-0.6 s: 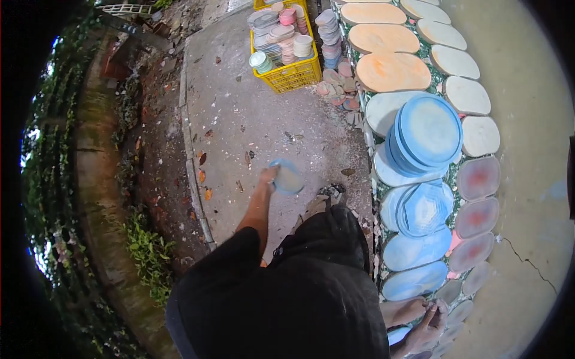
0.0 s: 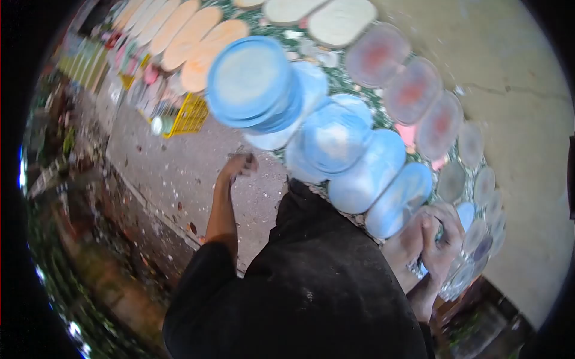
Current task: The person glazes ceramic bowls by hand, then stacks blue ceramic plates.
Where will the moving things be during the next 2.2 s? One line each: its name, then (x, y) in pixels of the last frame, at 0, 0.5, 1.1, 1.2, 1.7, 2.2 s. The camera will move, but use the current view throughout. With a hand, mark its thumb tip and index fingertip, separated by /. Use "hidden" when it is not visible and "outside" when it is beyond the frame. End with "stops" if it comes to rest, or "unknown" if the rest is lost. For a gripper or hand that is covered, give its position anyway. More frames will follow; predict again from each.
blue marbled oval plate: (399, 199) (396, 199) (410, 232) (399, 235) (361, 239) (385, 218)
left hand: (250, 151)/(255, 163) (375, 222)/(380, 206) (417, 226)/(412, 204) (409, 227)/(403, 203) (353, 234)/(354, 220) (367, 216)/(375, 195)
right hand: (423, 219)/(433, 208) (399, 207)/(441, 169) (455, 240)/(451, 216) (447, 248)/(445, 213) (411, 258)/(403, 217) (433, 225)/(417, 186)

